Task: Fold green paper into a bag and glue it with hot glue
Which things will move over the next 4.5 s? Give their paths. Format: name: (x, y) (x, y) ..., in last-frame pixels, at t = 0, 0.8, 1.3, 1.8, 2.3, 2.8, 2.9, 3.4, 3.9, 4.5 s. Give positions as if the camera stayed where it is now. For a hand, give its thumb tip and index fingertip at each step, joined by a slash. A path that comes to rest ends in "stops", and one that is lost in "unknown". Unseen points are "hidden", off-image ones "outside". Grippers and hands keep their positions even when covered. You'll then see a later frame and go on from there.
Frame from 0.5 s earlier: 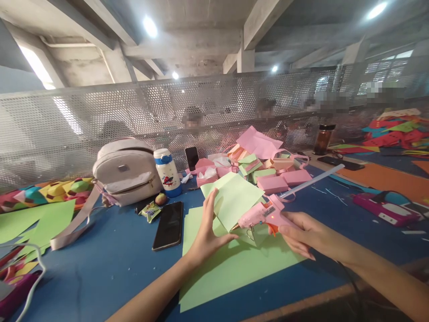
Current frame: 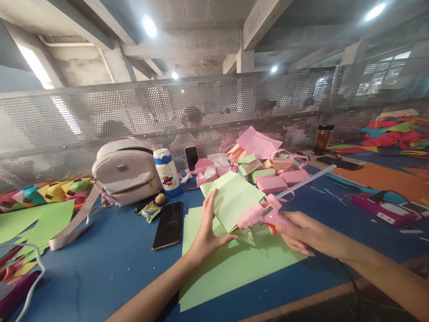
pink hot glue gun: (265, 210) (268, 210) (272, 208) (278, 205) (284, 204) (290, 202) (292, 202) (287, 202) (270, 203) (268, 202)
right hand: (274, 225)/(280, 236) (276, 225)/(286, 237) (281, 222)/(295, 235) (286, 220)/(297, 235) (295, 221)/(309, 234) (298, 218)/(300, 231) (299, 216)/(302, 230) (295, 218)/(299, 229) (278, 219)/(289, 229) (274, 220)/(269, 222)

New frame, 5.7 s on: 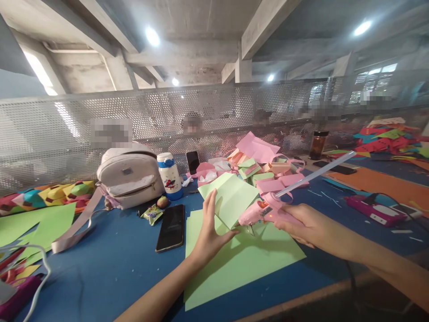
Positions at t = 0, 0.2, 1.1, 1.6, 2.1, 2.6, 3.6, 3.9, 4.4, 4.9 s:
pink hot glue gun: (266, 207) (268, 207) (279, 203) (286, 202) (287, 199) (306, 194) (325, 207) stops
folded light green paper bag: (232, 200) (232, 200) (231, 200) (230, 201) (229, 200) (225, 199) (227, 200) (229, 199) (224, 195) (227, 196)
left hand: (238, 227)/(217, 191) (238, 227)/(216, 190) (238, 227)/(217, 190) (238, 226)/(216, 190) (236, 224)/(214, 190) (232, 220)/(211, 189) (233, 221)/(212, 189) (235, 222)/(214, 190) (232, 219)/(210, 188) (237, 223)/(220, 192)
right hand: (271, 222)/(266, 225) (273, 220)/(267, 224) (284, 215)/(292, 229) (290, 216)/(297, 227) (292, 209)/(294, 222) (307, 199)/(314, 213) (341, 227)/(332, 218) (274, 227)/(269, 222) (241, 212)/(244, 215) (241, 211)/(245, 216)

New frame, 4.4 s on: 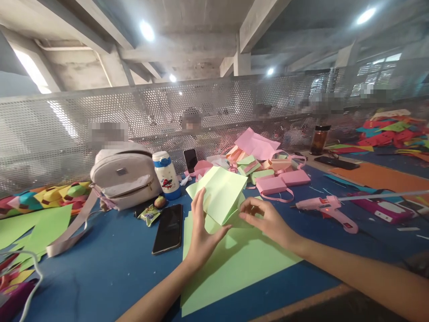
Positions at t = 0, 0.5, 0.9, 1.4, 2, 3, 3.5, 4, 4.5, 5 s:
left hand: (230, 220)/(206, 189) (235, 225)/(216, 193) (236, 227)/(223, 201) (236, 226)/(224, 204) (238, 230)/(229, 206) (234, 224)/(224, 215) (230, 224)/(226, 217) stops
right hand: (239, 213)/(242, 216) (239, 212)/(243, 217) (240, 212)/(243, 216) (240, 214)/(245, 215) (239, 222)/(239, 216) (237, 216)/(243, 220) stops

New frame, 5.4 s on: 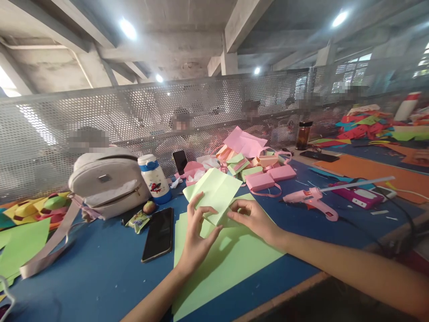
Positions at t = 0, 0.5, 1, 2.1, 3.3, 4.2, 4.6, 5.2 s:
folded light green paper bag: (217, 196) (220, 194) (219, 199) (218, 205) (218, 205) (218, 212) (208, 231) (205, 247)
left hand: (221, 222)/(217, 216) (224, 224)/(219, 219) (222, 220)/(220, 212) (221, 225)/(224, 224) (217, 226)/(217, 228) (221, 224)/(219, 200) (211, 212)/(214, 198) (210, 211)/(205, 218)
right hand: (226, 213)/(230, 217) (223, 223)/(224, 226) (224, 219)/(225, 220) (223, 223)/(222, 221) (223, 221)/(232, 226) (225, 215)/(237, 226) (223, 242)/(228, 249) (223, 258)/(225, 263)

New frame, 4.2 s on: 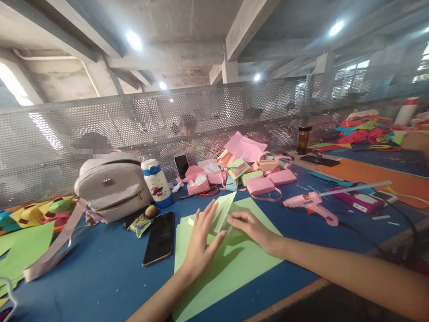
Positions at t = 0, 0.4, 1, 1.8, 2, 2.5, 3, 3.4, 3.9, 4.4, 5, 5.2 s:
folded light green paper bag: (219, 216) (208, 235) (206, 251) (211, 220) (212, 208) (220, 209) (218, 213) (217, 216) stops
left hand: (221, 228)/(219, 204) (212, 216)/(214, 202) (210, 214)/(205, 222) (218, 225)/(217, 214) (224, 229)/(222, 217) (219, 225)/(224, 220) (220, 226)/(220, 210) (224, 231)/(222, 207) (225, 232)/(223, 207) unknown
right hand: (225, 219)/(237, 230) (223, 245)/(229, 252) (223, 262)/(225, 267) (225, 221)/(233, 232) (226, 219)/(230, 226) (226, 218)/(227, 219) (224, 223)/(225, 224) (223, 228)/(224, 230) stops

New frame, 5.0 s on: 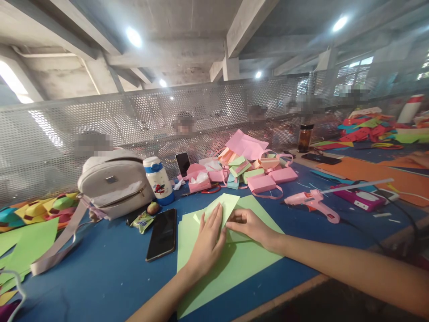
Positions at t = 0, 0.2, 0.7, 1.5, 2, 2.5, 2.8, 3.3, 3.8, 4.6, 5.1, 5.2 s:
folded light green paper bag: (219, 214) (219, 214) (222, 208) (226, 211) (225, 209) (229, 209) stops
left hand: (225, 227)/(227, 205) (226, 228)/(226, 204) (221, 223)/(223, 222) (221, 220)/(221, 226) (217, 216)/(218, 218) (218, 219)/(219, 222) (218, 219)/(219, 221) (216, 219)/(218, 223) (216, 219)/(217, 225) (218, 218)/(217, 217) (218, 219)/(217, 213) (217, 219)/(215, 211)
right hand: (224, 224)/(225, 227) (224, 224)/(225, 226) (226, 218)/(227, 219) (225, 220)/(227, 218) (225, 219)/(227, 218) (226, 216)/(228, 216) (227, 215)/(230, 216) (229, 214)/(231, 216) (229, 214)/(231, 216) (228, 214)/(232, 215) (226, 220)/(228, 218) (226, 219)/(228, 218)

